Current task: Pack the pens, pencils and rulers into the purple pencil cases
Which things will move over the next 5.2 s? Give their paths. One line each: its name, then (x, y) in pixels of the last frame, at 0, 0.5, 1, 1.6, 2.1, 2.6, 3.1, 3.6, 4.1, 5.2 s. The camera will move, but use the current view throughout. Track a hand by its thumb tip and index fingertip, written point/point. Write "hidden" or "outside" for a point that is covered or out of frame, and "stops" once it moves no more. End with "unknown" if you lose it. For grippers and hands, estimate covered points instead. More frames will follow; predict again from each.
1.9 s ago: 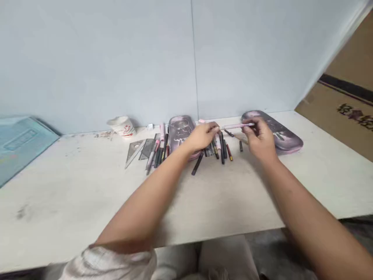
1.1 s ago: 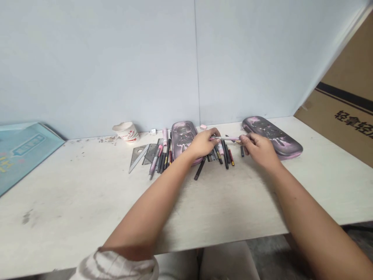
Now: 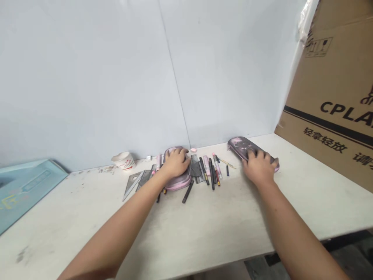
purple pencil case with bear design: (177, 168) (187, 168) (175, 171) (168, 176) (153, 166) (148, 168) (149, 169) (146, 170) (147, 169) (162, 166)
dark purple pencil case: (253, 154) (223, 158) (217, 165) (208, 169) stops
bunch of pens and pencils: (211, 172) (214, 176) (187, 171) (163, 198) stops
clear straight ruler: (198, 170) (198, 170) (198, 170) (188, 167) (185, 169) (180, 173) hidden hidden hidden hidden
left hand: (190, 158)/(189, 153) (201, 169)/(197, 159) (186, 173)/(185, 163) (174, 178)/(175, 167) (147, 167)/(147, 159) (149, 178)/(148, 163) (154, 176)/(158, 165) (152, 176)/(159, 166) (153, 177)/(159, 164) (157, 172)/(159, 169)
right hand: (244, 159)/(248, 151) (222, 164)/(223, 159) (207, 170)/(206, 166) (184, 176)/(193, 178) (172, 184)/(174, 171) (178, 174)/(182, 167) (174, 176)/(179, 171) (173, 178)/(178, 171) (176, 178)/(174, 175) (198, 163)/(197, 166)

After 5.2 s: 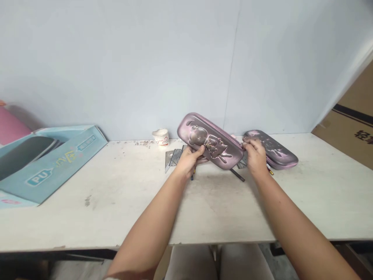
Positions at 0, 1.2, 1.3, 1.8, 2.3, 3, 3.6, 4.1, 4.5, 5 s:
purple pencil case with bear design: (210, 141) (214, 152) (214, 153) (214, 156) (230, 157) (230, 157) (232, 158) stops
thick pink highlighter: (190, 144) (190, 144) (190, 144) (190, 144) (190, 144) (191, 141) (195, 149) (170, 171) (153, 158) (155, 159)
clear straight ruler: hidden hidden hidden hidden (255, 143) (259, 153) stops
left hand: (206, 146)/(203, 144) (213, 148)/(197, 139) (205, 144)/(196, 139) (201, 142)/(204, 144) (210, 161)/(208, 153) (193, 141)/(187, 140) (195, 142)/(194, 150) (173, 151)/(178, 163) (156, 147)/(158, 163) (153, 147)/(163, 157)

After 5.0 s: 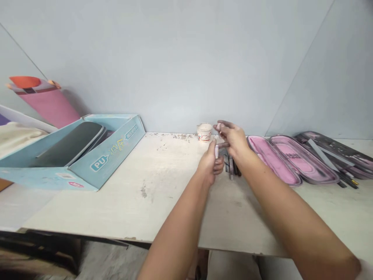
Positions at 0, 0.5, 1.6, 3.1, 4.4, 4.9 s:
thick pink highlighter: (216, 149) (204, 152) (227, 156) (193, 141) (269, 155) (263, 155)
left hand: (211, 136)/(221, 148) (201, 147)/(203, 149) (220, 143)/(221, 147) (193, 134)/(194, 136) (259, 165)/(255, 154) unknown
right hand: (218, 127)/(215, 124) (215, 152)/(212, 148) (241, 168)/(235, 155) (212, 159)/(209, 154) (266, 156)/(259, 151) (259, 158)/(253, 153)

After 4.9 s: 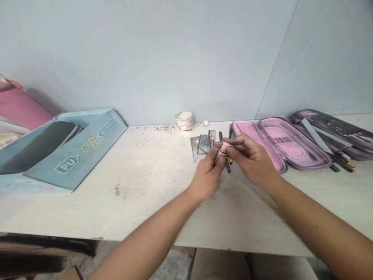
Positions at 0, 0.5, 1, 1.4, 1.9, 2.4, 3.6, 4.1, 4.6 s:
thick pink highlighter: (222, 151) (222, 151) (188, 154) (187, 154) (195, 153) (241, 135) (303, 136) (303, 142) (303, 142)
thick black marker: (219, 152) (219, 152) (219, 152) (219, 152) (219, 152) (219, 152) (219, 152) (219, 152) (211, 148)
right hand: (228, 151)/(224, 145) (230, 155)/(217, 145) (213, 169)/(201, 164) (213, 166)/(201, 168) (228, 156)/(213, 165) (301, 133)/(266, 148) (318, 146)/(318, 147) (234, 160)/(232, 154) (213, 152)/(220, 149)

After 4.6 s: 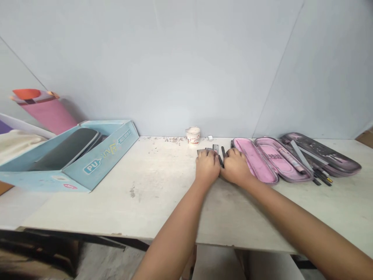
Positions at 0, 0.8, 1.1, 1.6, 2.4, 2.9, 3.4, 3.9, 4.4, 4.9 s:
thick black marker: (219, 159) (282, 152) (289, 155) (289, 156) (289, 161) stops
gray and pink pen: (216, 159) (216, 159) (216, 159) (218, 153) (239, 154) (228, 154) (237, 151) (237, 151) (243, 156) hidden
left hand: (217, 156)/(217, 156) (281, 150)/(277, 147) (284, 151)/(283, 148) (221, 156)/(211, 154) (240, 156)/(246, 158) (219, 143)/(219, 143) (228, 148)/(222, 152) (229, 149)/(223, 151) (218, 143)/(212, 152) (221, 147)/(216, 152)
right hand: (219, 163)/(224, 161) (285, 156)/(285, 157) (290, 156)/(293, 156) (286, 157)/(288, 156) (242, 150)/(237, 143) (237, 159)/(234, 172) (249, 149)/(246, 152) (249, 151)/(247, 149) (243, 157)/(244, 157) (233, 172)/(237, 171)

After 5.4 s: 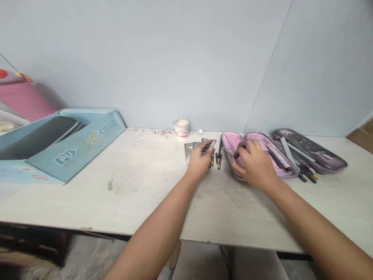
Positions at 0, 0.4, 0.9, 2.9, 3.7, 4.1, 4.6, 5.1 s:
white and gray gel pen: (209, 146) (228, 152) (231, 156) (255, 143) (234, 154) stops
left hand: (214, 149)/(215, 142) (221, 155)/(228, 150) (217, 158)/(226, 154) (219, 156)/(223, 150) (222, 159)/(226, 156) stops
right hand: (234, 160)/(235, 157) (238, 159)/(238, 156) (239, 160)/(238, 158) (265, 145)/(261, 141) (248, 152)/(246, 156) (245, 154)/(244, 155) stops

